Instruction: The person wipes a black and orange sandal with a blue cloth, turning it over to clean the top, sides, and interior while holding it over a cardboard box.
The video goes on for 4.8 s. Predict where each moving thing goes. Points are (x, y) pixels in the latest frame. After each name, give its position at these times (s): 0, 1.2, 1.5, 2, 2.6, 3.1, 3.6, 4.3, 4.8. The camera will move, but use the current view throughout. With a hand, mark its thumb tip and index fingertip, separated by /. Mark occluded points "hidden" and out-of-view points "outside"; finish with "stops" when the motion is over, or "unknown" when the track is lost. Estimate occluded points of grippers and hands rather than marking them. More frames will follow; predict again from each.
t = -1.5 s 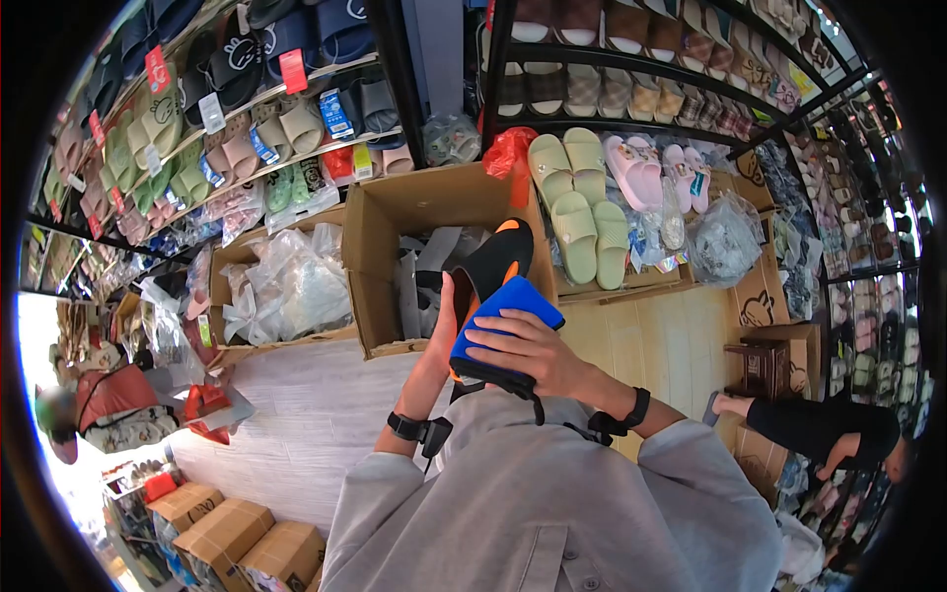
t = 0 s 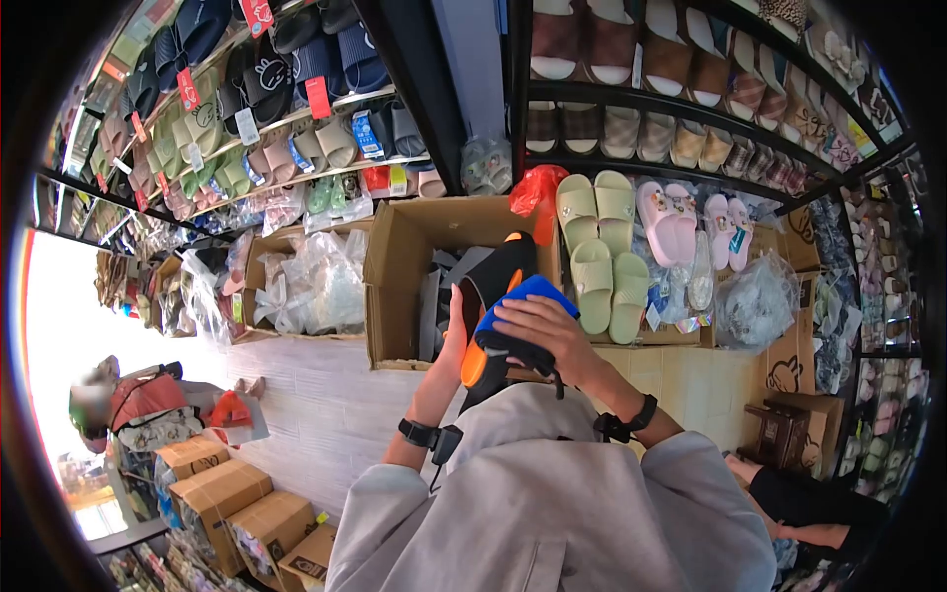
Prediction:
black and orange sandal: (490, 308) (492, 313) (498, 316) (495, 317) (490, 320) (463, 328) (440, 320) (434, 326) (425, 320)
blue cleaning cloth mitt: (527, 315) (534, 337) (530, 361) (534, 374) (526, 387) (507, 338) (459, 274) (450, 280) (436, 300)
left hand: (448, 284)/(505, 283) (444, 299)/(503, 288) (444, 305)/(507, 293) (444, 317)/(508, 303) (440, 331)/(499, 315) (412, 331)/(473, 315) (389, 308)/(444, 302) (390, 303)/(438, 311) (380, 306)/(432, 301)
right hand: (508, 359)/(497, 321) (516, 374)/(502, 340) (513, 407)/(494, 378) (513, 425)/(497, 397) (509, 433)/(494, 411) (476, 374)/(468, 335) (456, 292)/(453, 251) (440, 293)/(442, 253) (421, 344)/(397, 309)

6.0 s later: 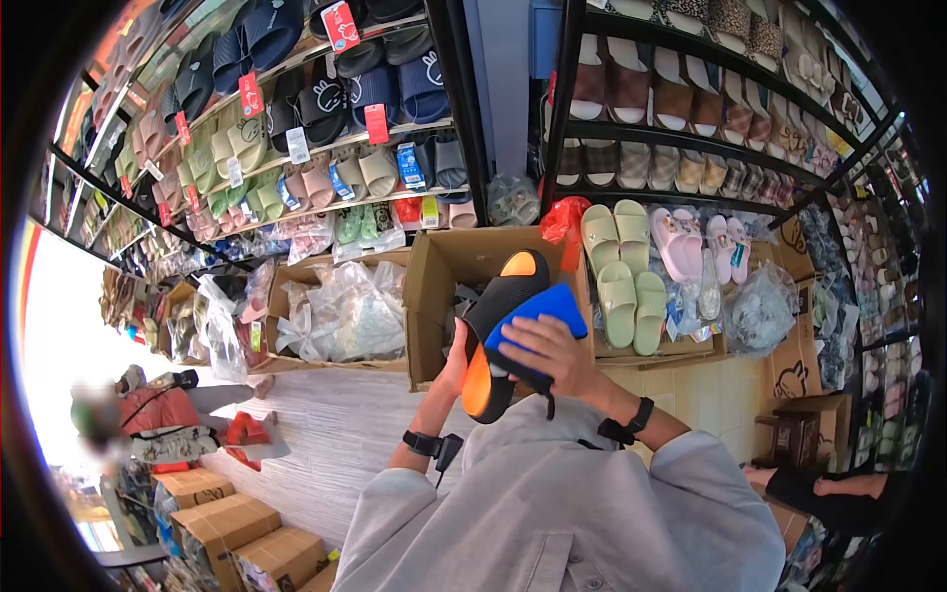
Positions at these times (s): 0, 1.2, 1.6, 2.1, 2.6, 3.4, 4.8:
blue cleaning cloth mitt: (537, 329) (550, 277) (543, 292) (526, 311) (531, 304) (513, 331) (530, 329)
right hand: (514, 375)/(501, 346) (537, 286)/(542, 251) (515, 318)/(510, 283) (502, 356)/(491, 321) (500, 344)/(495, 307) (499, 381)/(471, 354) (508, 371)/(493, 338)

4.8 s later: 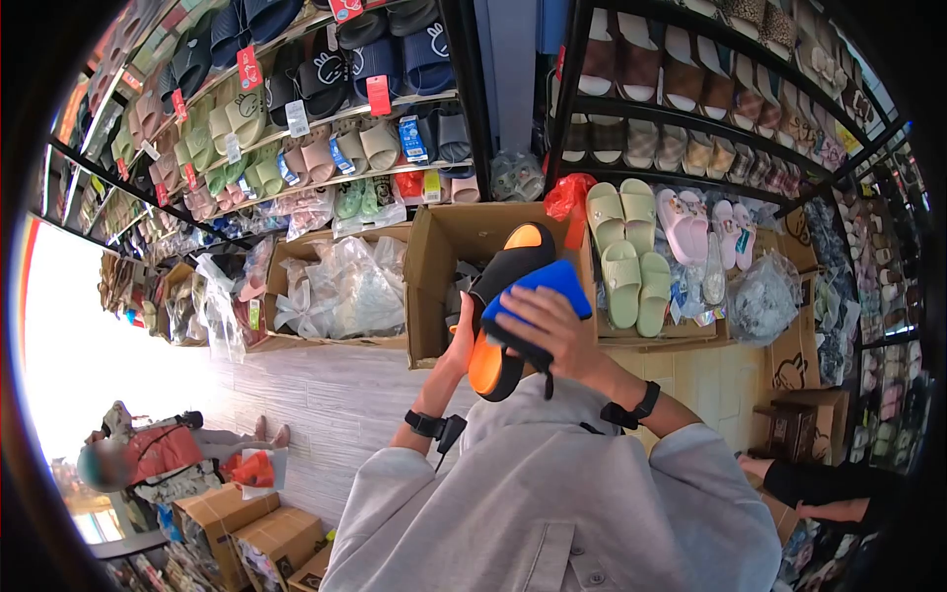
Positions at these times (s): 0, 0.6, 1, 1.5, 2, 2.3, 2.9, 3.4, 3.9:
black and orange sandal: (499, 303) (503, 315) (508, 316) (508, 310) (518, 313) (542, 307) (570, 330) (564, 334) (571, 338)
blue cleaning cloth mitt: (537, 305) (561, 283) (576, 274) (550, 296) (571, 287) (614, 265) (628, 291) (622, 289) (633, 279)
left hand: (456, 289)/(507, 291) (459, 289)/(511, 290) (467, 292)/(513, 297) (467, 288)/(517, 294) (480, 285)/(525, 291) (503, 281)/(547, 283) (538, 307)/(570, 307) (528, 318)/(563, 313) (534, 320)/(567, 314)
right hand: (514, 349)/(499, 314) (529, 313)/(527, 276) (556, 286)/(557, 249) (523, 343)/(513, 304) (538, 326)/(538, 284) (587, 287)/(591, 250) (610, 331)/(606, 295) (602, 329)/(598, 293) (618, 296)/(621, 261)

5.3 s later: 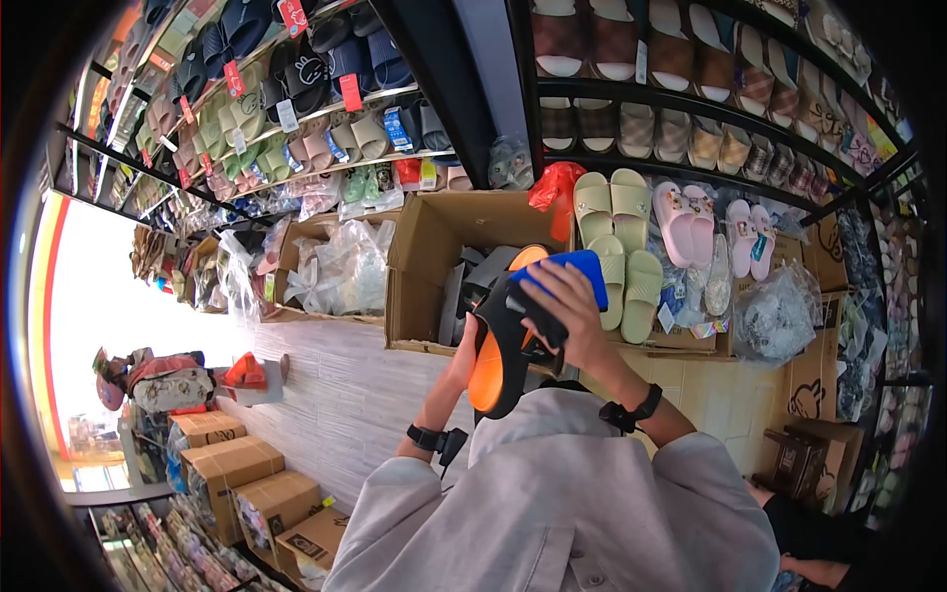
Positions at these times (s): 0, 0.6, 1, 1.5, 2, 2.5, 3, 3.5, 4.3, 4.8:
black and orange sandal: (505, 332) (507, 332) (514, 334) (511, 338) (515, 338) (517, 339) (519, 340) (522, 343) (495, 324) (472, 338)
blue cleaning cloth mitt: (561, 289) (559, 291) (571, 282) (566, 302) (562, 306) (579, 294) (581, 287) (588, 277) (529, 308) (498, 285)
right hand: (527, 320)/(524, 281) (527, 323)/(524, 286) (549, 300)/(553, 262) (539, 332)/(536, 299) (531, 341)/(530, 304) (548, 324)/(549, 287) (556, 312)/(556, 275) (588, 266)/(580, 251) (503, 353)/(492, 317) (478, 322)/(465, 288)

